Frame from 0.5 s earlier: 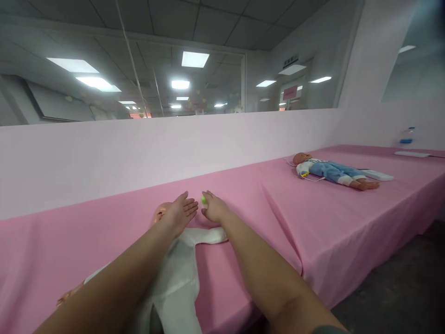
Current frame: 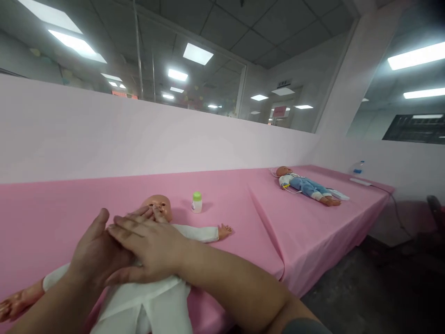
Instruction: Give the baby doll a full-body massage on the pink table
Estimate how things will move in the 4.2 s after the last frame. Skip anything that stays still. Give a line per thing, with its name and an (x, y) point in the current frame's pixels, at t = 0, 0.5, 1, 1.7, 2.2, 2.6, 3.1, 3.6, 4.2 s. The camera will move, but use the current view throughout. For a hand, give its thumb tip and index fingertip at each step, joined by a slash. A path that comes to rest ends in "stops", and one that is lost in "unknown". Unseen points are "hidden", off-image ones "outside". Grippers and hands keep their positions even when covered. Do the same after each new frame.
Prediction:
baby doll in white outfit: (148, 283) (148, 283) (148, 283) (148, 283) (148, 283) (156, 256) (153, 259) (157, 257) (158, 256)
left hand: (108, 207)/(140, 205) (78, 211)/(133, 205) (70, 214)/(124, 207) (66, 217)/(120, 205) (144, 257)/(156, 240) (148, 243)/(152, 227) (138, 245)/(144, 229) (142, 252)/(152, 234) (145, 238)/(143, 224)
right hand: (111, 270)/(109, 223) (82, 326)/(83, 253) (92, 320)/(105, 242) outside/(91, 259) (143, 294)/(140, 247) (149, 267)/(143, 233) (146, 296)/(126, 277) (167, 237)/(169, 220) (172, 238)/(168, 221)

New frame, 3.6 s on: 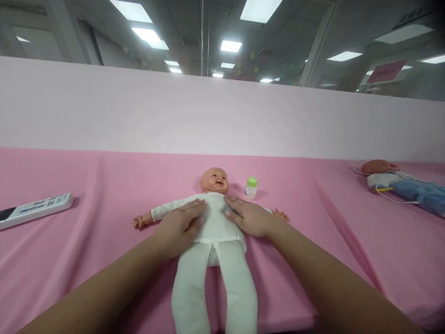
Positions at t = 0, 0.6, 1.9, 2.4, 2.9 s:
left hand: (206, 221)/(212, 207) (205, 208)/(201, 195) (213, 220)/(216, 204) (202, 210)/(199, 197) (207, 217)/(203, 197)
right hand: (225, 213)/(224, 197) (229, 215)/(223, 198) (226, 216)/(225, 212) (212, 252)/(201, 240) (227, 209)/(223, 201)

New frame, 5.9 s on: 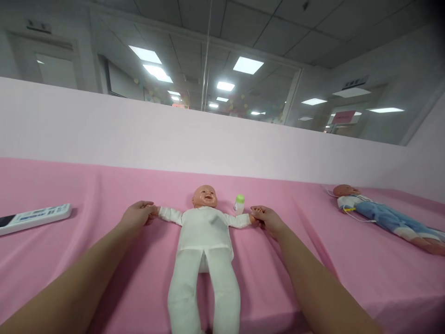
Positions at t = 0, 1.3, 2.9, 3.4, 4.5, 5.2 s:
baby doll in white outfit: (205, 238) (204, 237) (212, 239) (210, 238) (215, 244) (211, 242)
left hand: (158, 206)/(154, 202) (156, 210)/(155, 205) (160, 209)/(155, 210) (158, 210)/(154, 211) (157, 215)/(154, 213) (154, 215)/(153, 212)

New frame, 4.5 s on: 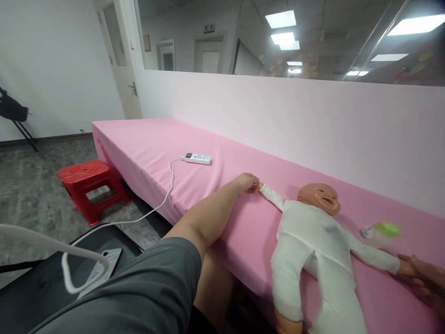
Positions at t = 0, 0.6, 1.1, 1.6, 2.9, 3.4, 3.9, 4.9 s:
baby doll in white outfit: (313, 243) (307, 238) (305, 236) (303, 229) (304, 220) (302, 218) (307, 221) (308, 227)

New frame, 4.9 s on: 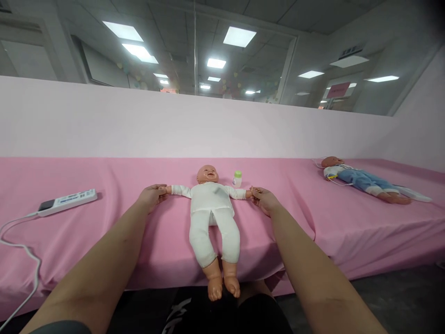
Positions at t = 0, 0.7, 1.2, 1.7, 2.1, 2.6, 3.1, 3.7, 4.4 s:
left hand: (170, 191)/(168, 186) (167, 187)/(167, 186) (172, 185)/(169, 184) (167, 188)/(167, 185) (168, 186)/(167, 186) (166, 188)/(166, 186) (165, 187)/(166, 185) (166, 184)/(164, 182) (191, 184)/(191, 181)
right hand: (250, 190)/(251, 191) (246, 184)/(247, 193) (246, 189)/(246, 189) (248, 186)/(244, 186) (244, 185)/(246, 191) (248, 188)/(247, 188) (248, 185)/(249, 189) (249, 181)/(250, 179) (230, 183)/(228, 175)

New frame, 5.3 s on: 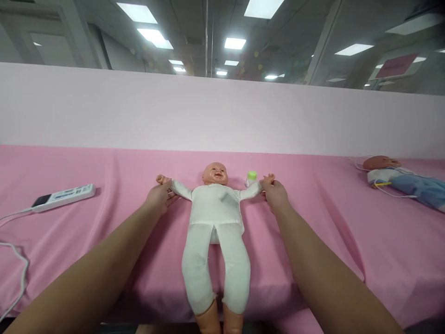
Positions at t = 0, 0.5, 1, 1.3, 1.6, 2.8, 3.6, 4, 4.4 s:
left hand: (174, 180)/(173, 182) (196, 193)/(195, 188) (198, 199)/(200, 189) (179, 179)/(184, 181) (177, 177)/(181, 182) (184, 183)/(182, 185) (203, 206)/(214, 195) (201, 195)/(201, 189) (184, 182)/(183, 186)
right hand: (260, 182)/(263, 183) (245, 187)/(248, 175) (245, 189)/(249, 183) (257, 185)/(260, 192) (250, 183)/(252, 184) (256, 183)/(255, 186) (231, 214)/(223, 204) (240, 196)/(238, 188) (259, 189)/(262, 191)

